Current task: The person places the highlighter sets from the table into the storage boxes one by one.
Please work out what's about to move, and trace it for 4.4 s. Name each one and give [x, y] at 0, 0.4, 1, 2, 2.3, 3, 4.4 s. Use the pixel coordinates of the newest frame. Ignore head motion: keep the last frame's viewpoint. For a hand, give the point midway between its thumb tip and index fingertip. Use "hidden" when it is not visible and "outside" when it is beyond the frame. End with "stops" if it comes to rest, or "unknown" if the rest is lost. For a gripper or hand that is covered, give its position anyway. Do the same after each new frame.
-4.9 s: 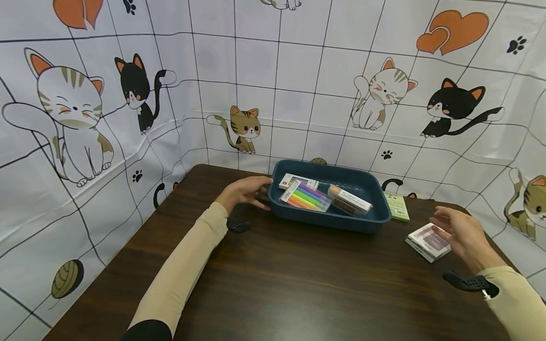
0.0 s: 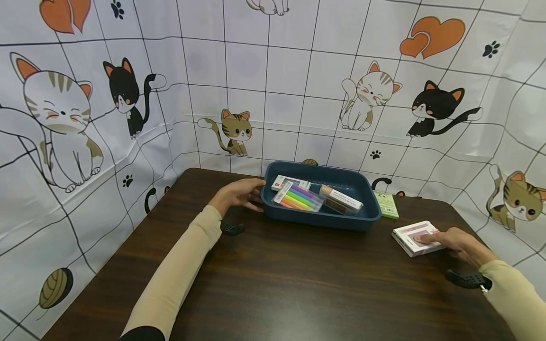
pink and white highlighter box: [418, 239] hidden hidden [427, 228] [431, 217] [406, 196] [363, 182]

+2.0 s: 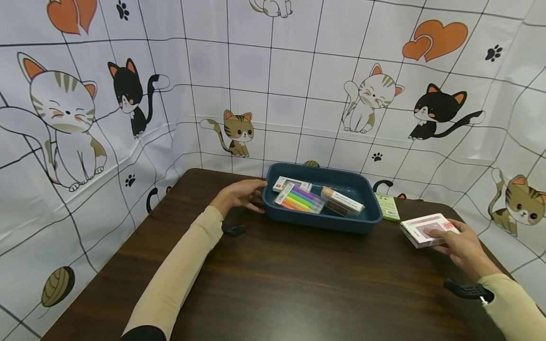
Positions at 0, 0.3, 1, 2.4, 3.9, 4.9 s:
pink and white highlighter box: [428, 230] [433, 219] [407, 198] [365, 184] [348, 179] [347, 179]
right hand: [432, 225] [435, 214] [407, 193] [368, 178] [371, 181] [364, 169]

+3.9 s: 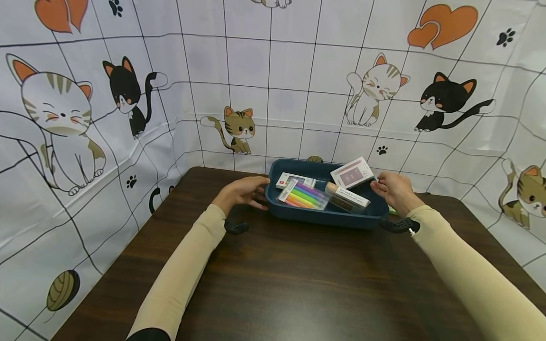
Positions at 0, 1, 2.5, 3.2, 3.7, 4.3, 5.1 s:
right hand: [376, 176] [369, 164] [361, 168] [385, 177] [390, 180] [393, 181] [394, 192]

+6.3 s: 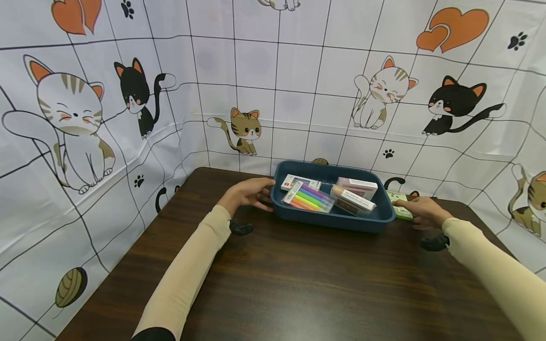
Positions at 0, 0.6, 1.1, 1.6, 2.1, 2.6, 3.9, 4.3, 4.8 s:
light green highlighter box: [400, 207] [400, 206] [400, 206] [400, 205] [400, 204] [401, 204] [400, 203] [401, 201] [402, 190]

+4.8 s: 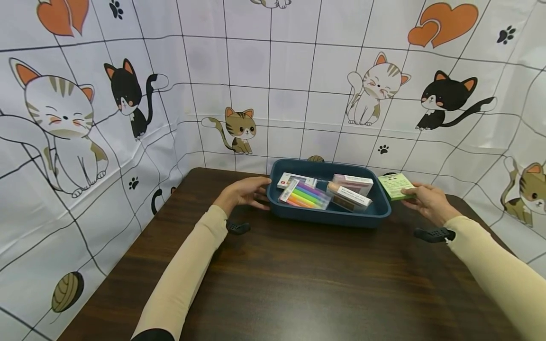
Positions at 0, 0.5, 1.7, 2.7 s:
light green highlighter box: [397, 186] [397, 174] [364, 168] [330, 173]
right hand: [401, 186] [400, 175] [370, 167] [338, 169]

